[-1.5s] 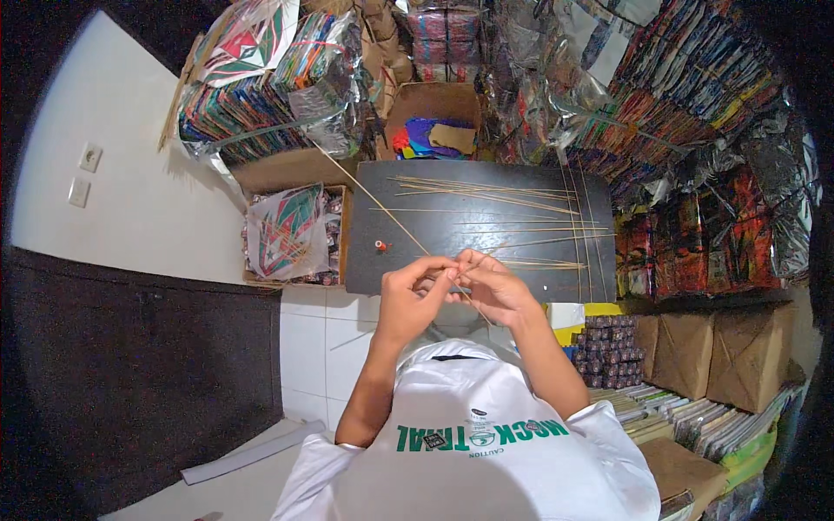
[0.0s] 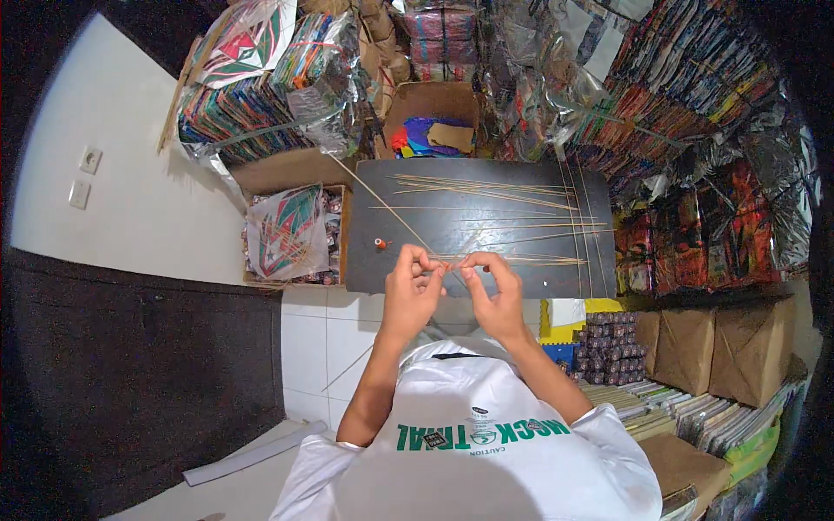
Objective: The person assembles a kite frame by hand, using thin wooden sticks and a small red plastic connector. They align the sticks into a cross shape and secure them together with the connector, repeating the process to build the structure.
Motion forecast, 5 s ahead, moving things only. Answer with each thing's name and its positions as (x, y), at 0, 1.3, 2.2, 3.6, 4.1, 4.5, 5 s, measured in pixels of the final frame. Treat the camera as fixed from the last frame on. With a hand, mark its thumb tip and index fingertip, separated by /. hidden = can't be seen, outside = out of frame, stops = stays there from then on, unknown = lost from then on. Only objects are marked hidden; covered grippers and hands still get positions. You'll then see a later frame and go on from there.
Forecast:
crossed wooden stick kite frame: (440, 263) (450, 259) (539, 257) (349, 290) (335, 294) (340, 275) (397, 218)
left hand: (440, 270)/(426, 264) (451, 266)/(448, 254) (536, 261)/(536, 255) (350, 296)/(347, 292) (335, 299)/(333, 295) (339, 278)/(337, 273) (365, 265)/(371, 259)
right hand: (466, 270)/(467, 266) (476, 262)/(475, 261) (542, 261)/(559, 279) (434, 239)/(431, 233) (412, 223)/(410, 218) (399, 231)/(392, 224) (450, 235)/(441, 234)

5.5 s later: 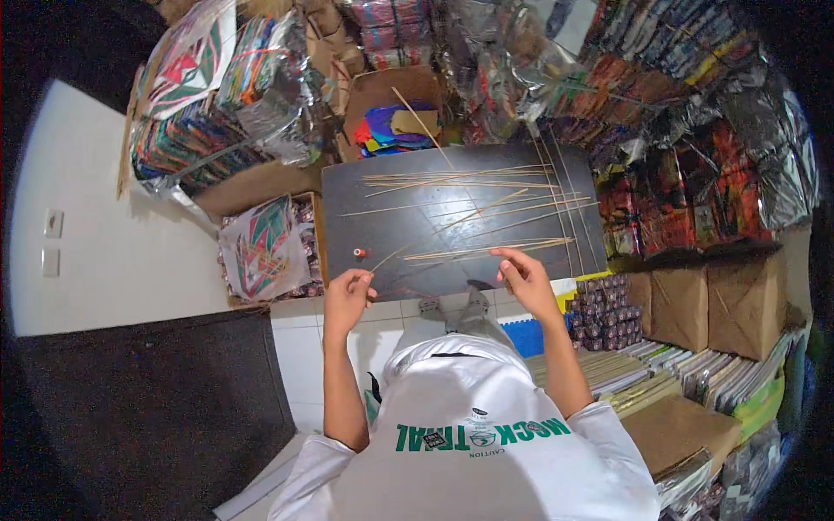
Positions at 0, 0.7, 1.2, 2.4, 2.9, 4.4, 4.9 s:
crossed wooden stick kite frame: (474, 214) (514, 195) (468, 172) (346, 192) (301, 248) (308, 270) (352, 203)
left hand: (369, 279)/(373, 279) (463, 246)/(467, 239) (431, 228)/(434, 221) (374, 213)/(366, 201) (317, 269)/(301, 257) (442, 307)/(440, 306) (459, 332)/(456, 330)
right hand: (504, 262)/(493, 252) (543, 256)/(533, 242) (588, 240)/(589, 231) (463, 305)/(452, 302) (442, 308)/(434, 305) (459, 286)/(424, 271) (406, 237)/(392, 228)

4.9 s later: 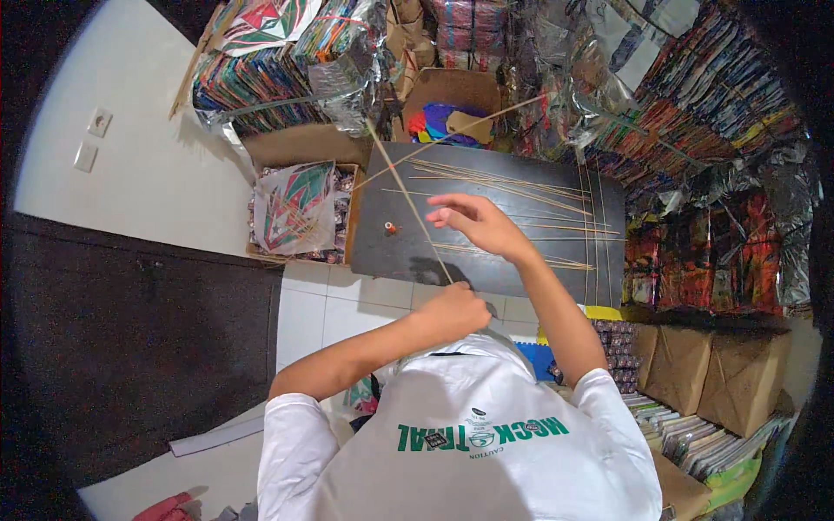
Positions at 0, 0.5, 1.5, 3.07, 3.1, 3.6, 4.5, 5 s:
crossed wooden stick kite frame: (397, 176) (446, 159) (491, 283) (491, 307) (491, 307) (484, 304) (487, 308) (491, 307)
left hand: (467, 324)/(464, 321) (463, 288)/(474, 277) (468, 290)/(479, 278) (471, 310)/(482, 299) (471, 311)/(481, 299) (464, 307)/(475, 297) (454, 316)/(470, 309) (443, 308)/(454, 302)
right hand: (441, 216)/(430, 206) (450, 196)/(439, 193) (494, 283)/(487, 274) (502, 274)/(487, 256) (502, 275)/(487, 257) (496, 268)/(483, 249) (502, 270)/(490, 257) (510, 269)/(498, 257)

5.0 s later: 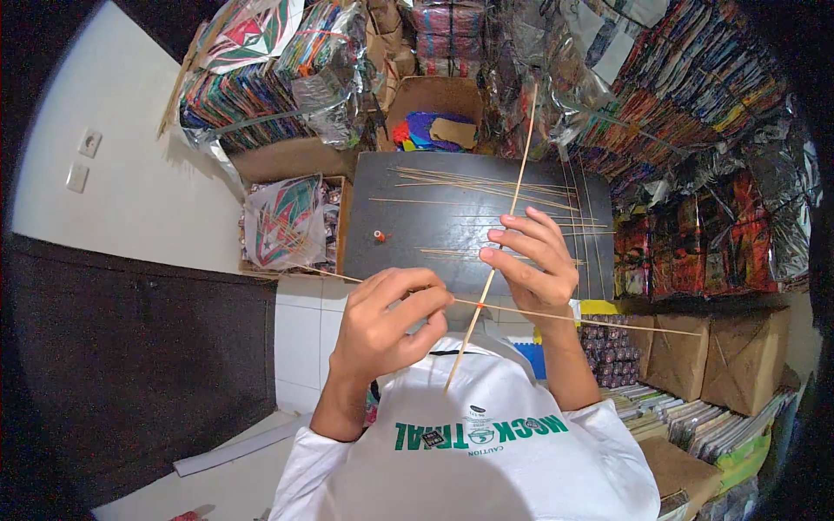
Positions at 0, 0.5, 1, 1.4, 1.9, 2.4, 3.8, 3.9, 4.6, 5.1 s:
crossed wooden stick kite frame: (481, 303) (476, 291) (449, 247) (448, 234) (451, 232) (446, 235) stops
left hand: (434, 308)/(444, 300) (437, 298)/(438, 287) (430, 260)/(431, 248) (429, 242)/(431, 234) (439, 240)/(438, 233) (437, 244)/(436, 238) stops
right hand: (497, 266)/(484, 254) (495, 270)/(476, 257) (469, 273)/(458, 264) (464, 265)/(453, 262) (470, 259)/(460, 245) (468, 264)/(462, 247) (462, 253)/(458, 243) (460, 250)/(456, 241) stops

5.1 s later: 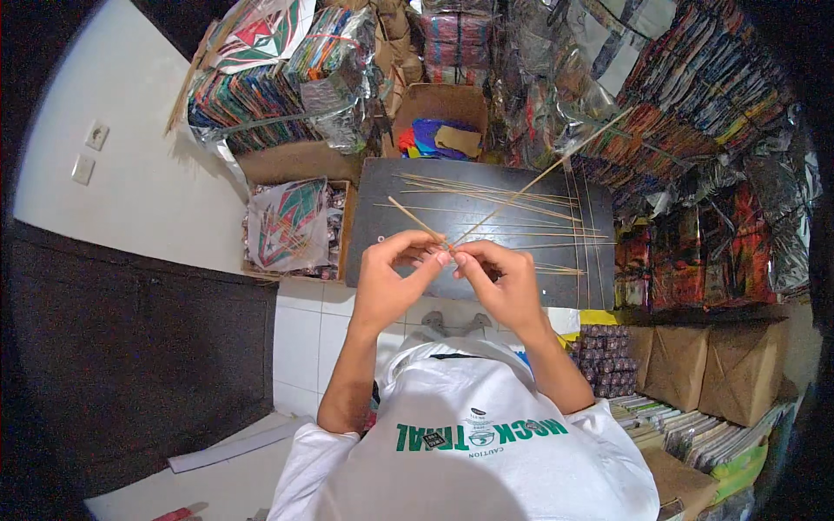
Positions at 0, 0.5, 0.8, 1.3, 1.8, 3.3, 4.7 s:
crossed wooden stick kite frame: (450, 247) (446, 256) (447, 255) (427, 253) (325, 263) (271, 381) (313, 243)
left hand: (444, 256)/(442, 242) (432, 251)/(440, 246) (436, 260)/(442, 248) (404, 246)/(407, 239) (293, 259)/(293, 253) (357, 355)/(358, 352) (419, 291)/(419, 275)
right hand: (461, 258)/(455, 252) (455, 266)/(451, 258) (455, 270)/(453, 255) (458, 275)/(454, 266) (496, 296)/(493, 294) (407, 292)/(406, 287) (434, 281)/(432, 276)

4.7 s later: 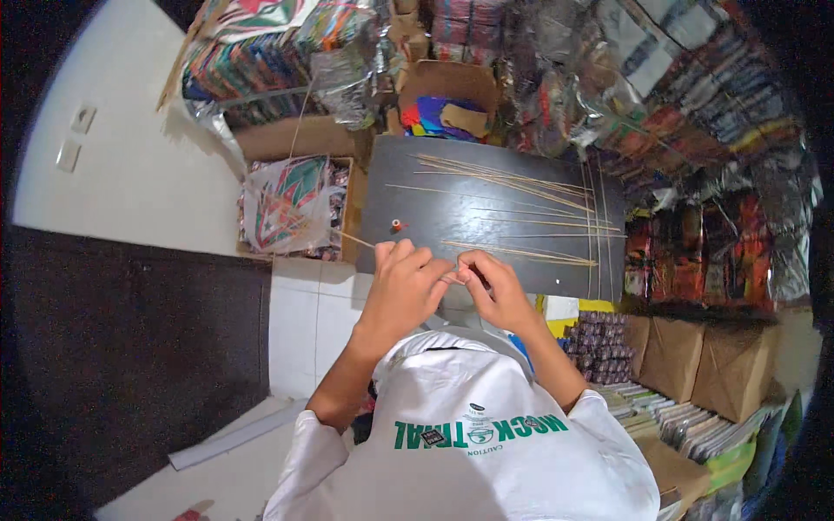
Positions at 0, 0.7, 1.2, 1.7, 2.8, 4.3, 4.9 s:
crossed wooden stick kite frame: (332, 231) (271, 180) (204, 226) (203, 264) (259, 300) (353, 263) (400, 295)
length of thin red thread: (456, 271) (473, 243) (477, 258) (500, 282) (547, 296) (609, 298) (555, 288)
left hand: (449, 283)/(450, 267) (347, 200)/(345, 190) (284, 217)/(276, 212) (312, 260)/(308, 257) (355, 270)/(358, 264) (480, 320)/(489, 303) (511, 305)/(513, 299)
right hand: (464, 274)/(462, 268) (572, 294)/(569, 293) (612, 299)/(611, 299) (661, 293)/(661, 285) (691, 298)/(691, 293) (717, 298)/(720, 284) (583, 296)/(590, 270)

